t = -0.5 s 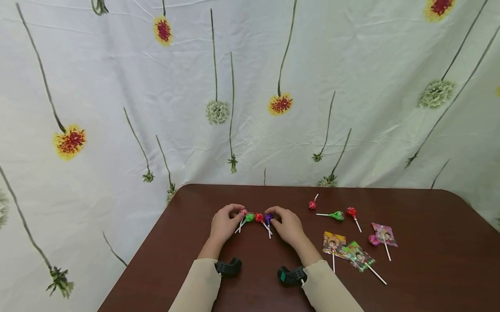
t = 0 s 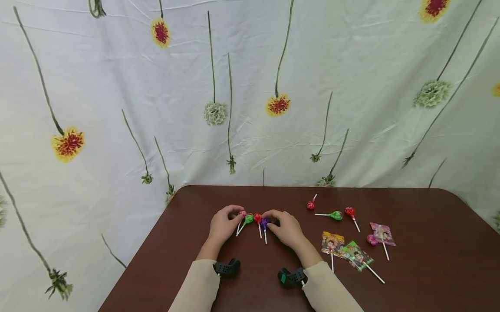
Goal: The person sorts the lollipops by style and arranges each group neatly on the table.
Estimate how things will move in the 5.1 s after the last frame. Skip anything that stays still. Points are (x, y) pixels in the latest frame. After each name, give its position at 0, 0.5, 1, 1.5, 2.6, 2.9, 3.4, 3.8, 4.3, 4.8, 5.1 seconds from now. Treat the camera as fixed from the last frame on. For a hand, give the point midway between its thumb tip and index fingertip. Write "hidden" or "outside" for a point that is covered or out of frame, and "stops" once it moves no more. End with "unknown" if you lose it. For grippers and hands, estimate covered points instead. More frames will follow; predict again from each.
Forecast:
green lollipop: (334, 215) (334, 215) (334, 215) (334, 215) (334, 215) (333, 215) (328, 215) (325, 214) (316, 213) (306, 217) (300, 218)
right hand: (255, 220) (259, 216) (264, 212) (290, 206) (322, 212) (323, 215) (318, 215) (314, 213) (305, 212) (295, 214) (289, 214)

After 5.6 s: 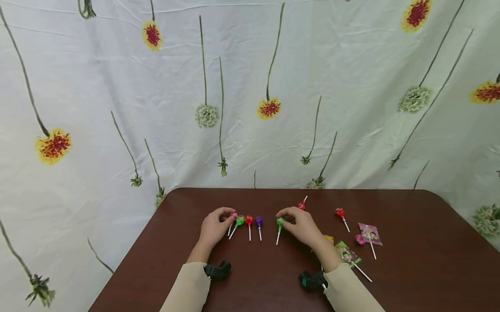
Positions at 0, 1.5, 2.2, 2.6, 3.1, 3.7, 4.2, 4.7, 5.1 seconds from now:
green lollipop: (280, 224) (268, 223) stops
right hand: (269, 219) (255, 217) (264, 209) (279, 201) (291, 201) (289, 207) (290, 212) (291, 210) (296, 205)

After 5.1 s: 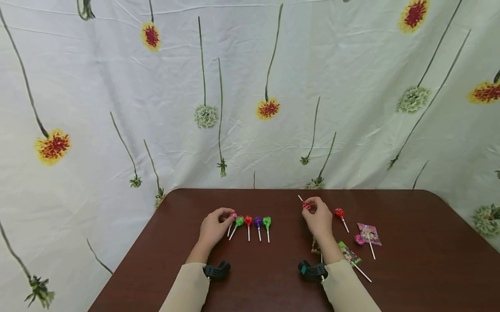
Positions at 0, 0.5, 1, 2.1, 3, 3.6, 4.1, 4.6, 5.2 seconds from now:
red lollipop: (306, 205) (305, 204) (306, 205) (289, 213) (278, 221) stops
right hand: (295, 206) (294, 204) (292, 203) (278, 209) (267, 215) (264, 219) (264, 218) (267, 213) (296, 202)

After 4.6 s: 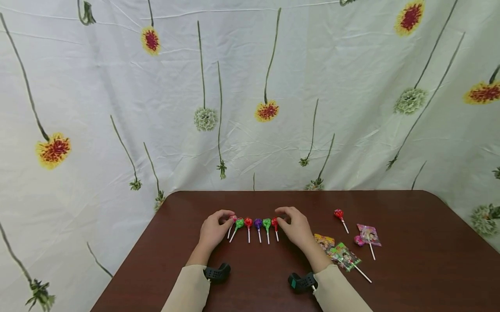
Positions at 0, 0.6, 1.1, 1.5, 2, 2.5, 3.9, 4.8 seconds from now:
red lollipop: (340, 216) (340, 216) (339, 215) (339, 214) (338, 213) (338, 214) (335, 210) (313, 210)
right hand: (266, 214) (296, 203) (318, 202) (325, 206) (327, 210) (327, 211) (324, 207) (301, 206)

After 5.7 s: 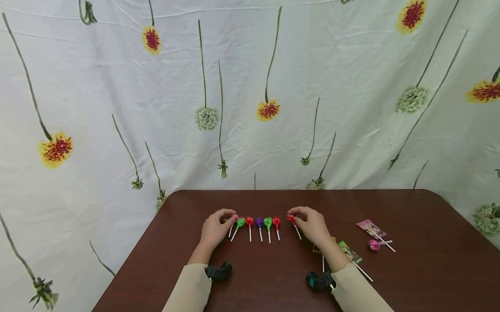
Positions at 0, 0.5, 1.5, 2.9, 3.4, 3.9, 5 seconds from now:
right hand: (281, 215) (276, 219) (275, 220) (317, 219) (338, 229) (358, 237) (367, 245)

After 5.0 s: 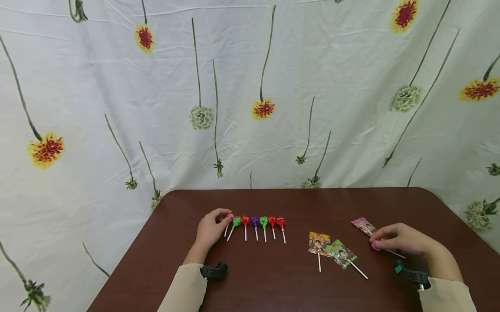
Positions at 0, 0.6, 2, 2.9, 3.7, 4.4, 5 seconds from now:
pink lollipop: (378, 246) (376, 244) (338, 213) (303, 210) (294, 217) (290, 221) (289, 221)
right hand: (362, 243) (360, 242) (324, 209) (290, 205) (281, 213) stops

